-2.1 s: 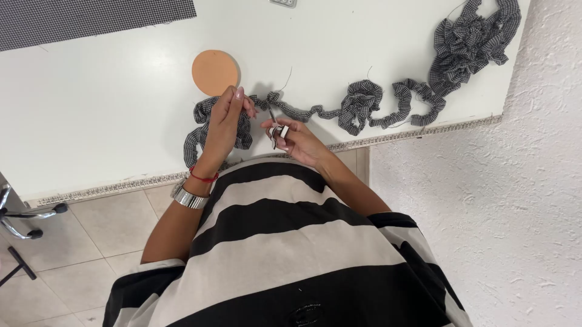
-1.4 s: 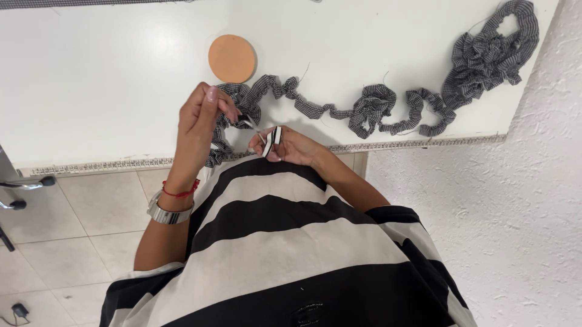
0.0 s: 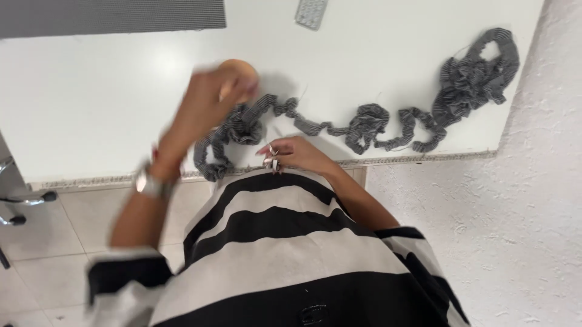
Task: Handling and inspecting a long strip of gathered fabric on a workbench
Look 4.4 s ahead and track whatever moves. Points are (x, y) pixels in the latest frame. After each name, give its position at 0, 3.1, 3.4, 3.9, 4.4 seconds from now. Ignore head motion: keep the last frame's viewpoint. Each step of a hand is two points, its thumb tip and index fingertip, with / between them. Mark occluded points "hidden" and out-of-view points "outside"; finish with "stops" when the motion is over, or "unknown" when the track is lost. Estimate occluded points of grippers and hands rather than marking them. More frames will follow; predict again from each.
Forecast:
gathered checkered fabric strip: (355, 130) (355, 130) (356, 128) (364, 123) (359, 119)
small scissors with ribbon: (272, 156) (296, 60) (285, 73) (308, 110) (412, 147)
left hand: (253, 78)/(256, 87) outside (262, 84)/(264, 73) (260, 102)/(257, 105) (254, 155)/(254, 156)
right hand: (268, 158)/(261, 153) (291, 68)/(291, 57) (283, 78)/(280, 58) (299, 108)/(315, 106) (376, 153)/(402, 151)

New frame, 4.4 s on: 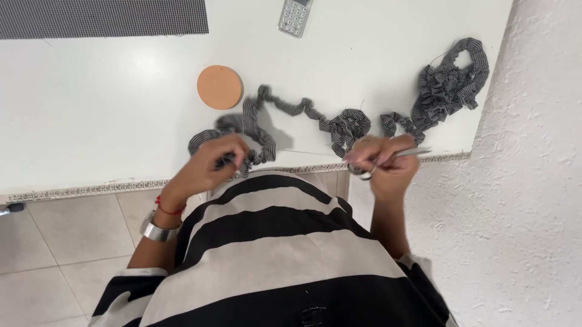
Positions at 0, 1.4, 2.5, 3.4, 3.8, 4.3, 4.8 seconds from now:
gathered checkered fabric strip: (341, 127) (341, 129) (334, 128) (334, 128) (343, 125) (281, 159) (285, 162)
small scissors with ribbon: (391, 158) (261, 92) (357, 64) (359, 57) stops
small silver calculator: (296, 15) (296, 15) (296, 15) (305, 18) (305, 30) stops
left hand: (238, 167)/(238, 168) (246, 47)/(250, 49) outside unknown
right hand: (357, 164)/(381, 163) (252, 111)/(258, 100) (344, 82)/(354, 55) (318, 54)/(300, 11) (301, 125)/(302, 116) (290, 168)/(288, 150) (295, 163)/(289, 154)

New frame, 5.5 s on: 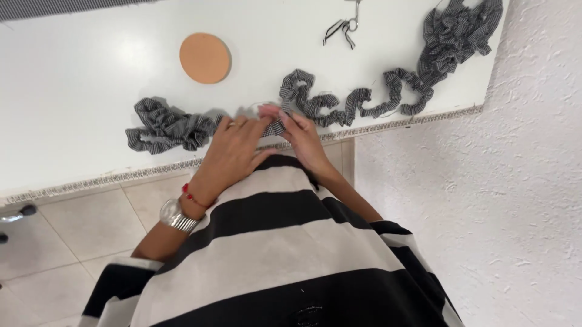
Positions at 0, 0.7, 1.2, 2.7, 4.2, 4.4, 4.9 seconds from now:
gathered checkered fabric strip: (296, 95) (293, 102) (293, 106) (297, 100) (309, 110) (302, 113) (269, 127)
left hand: (267, 147)/(271, 123) (270, 141)/(263, 136) (259, 133)/(260, 147) (255, 136)/(269, 141) (153, 154)/(172, 167) (117, 150)/(131, 167) (56, 157)/(42, 155)
right hand: (277, 113)/(269, 103) (276, 120)/(265, 106) (270, 122)/(249, 105) (282, 108)/(265, 103) (341, 92)/(327, 83) (352, 98)/(341, 90) (416, 94)/(400, 95)

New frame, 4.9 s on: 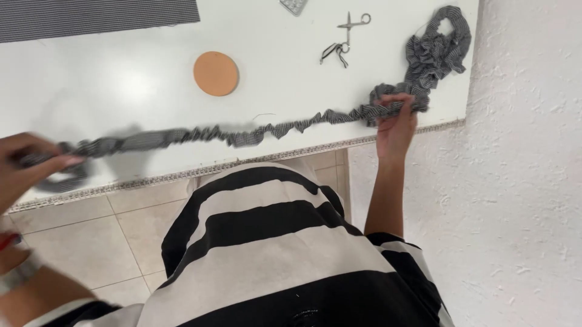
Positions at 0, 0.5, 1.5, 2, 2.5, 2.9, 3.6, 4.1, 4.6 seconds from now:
gathered checkered fabric strip: (277, 130) (256, 127) (249, 134) (241, 143) (244, 144) (243, 149) (249, 147) (240, 152) (240, 150)
left hand: (74, 161)/(60, 159) (189, 135)/(190, 129) (224, 129)/(234, 129) (227, 142)/(234, 143) (238, 151)/(237, 138) (238, 150)/(239, 137) (240, 150)/(240, 138) (234, 147)/(234, 134) (232, 145)/(232, 137)
right hand: (408, 99)/(394, 101) (336, 125)/(337, 126) (243, 133)/(242, 134) (249, 141)/(251, 136) (243, 153)/(248, 153) (244, 154)/(256, 156) (243, 158)/(250, 163) (237, 160)/(241, 155) (242, 146)/(242, 152)

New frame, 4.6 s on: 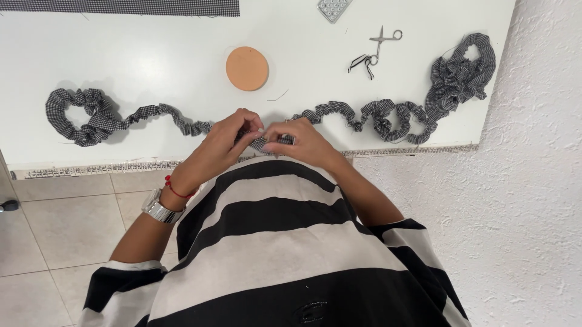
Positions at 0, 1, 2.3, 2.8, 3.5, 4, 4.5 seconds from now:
gathered checkered fabric strip: (264, 144) (264, 153) (278, 139) stops
left hand: (257, 137)/(258, 129) (252, 145)/(252, 143) (267, 140)/(269, 138) (271, 143)/(276, 137) (257, 144)/(247, 150) (278, 146)/(270, 142) (278, 149)/(276, 130)
right hand: (266, 141)/(263, 146) (270, 149)/(264, 149) (295, 123)/(279, 130) (282, 139)/(284, 135) (288, 138)/(290, 134) (285, 137)/(284, 134) (287, 141)/(289, 138)

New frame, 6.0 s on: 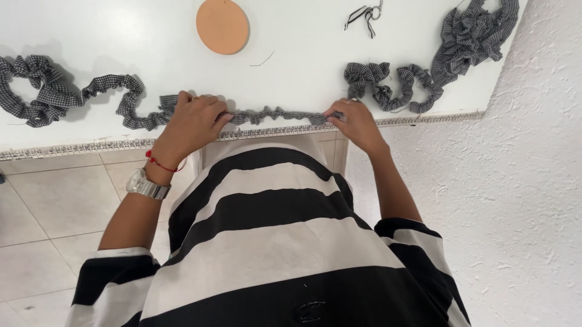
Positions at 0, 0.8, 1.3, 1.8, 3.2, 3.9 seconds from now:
gathered checkered fabric strip: (277, 114) (282, 129) (276, 128) (280, 121) (298, 121) (292, 125)
left hand: (231, 116)/(223, 120) (258, 137)/(269, 128) (262, 150)/(265, 103) (268, 139)/(260, 128) (247, 127)/(259, 116) (216, 125)/(228, 125)
right hand: (328, 121)/(325, 118) (288, 119)/(282, 124) (292, 136)/(290, 130) (300, 127)/(300, 127) (324, 111)/(327, 116) (355, 105)/(358, 109)

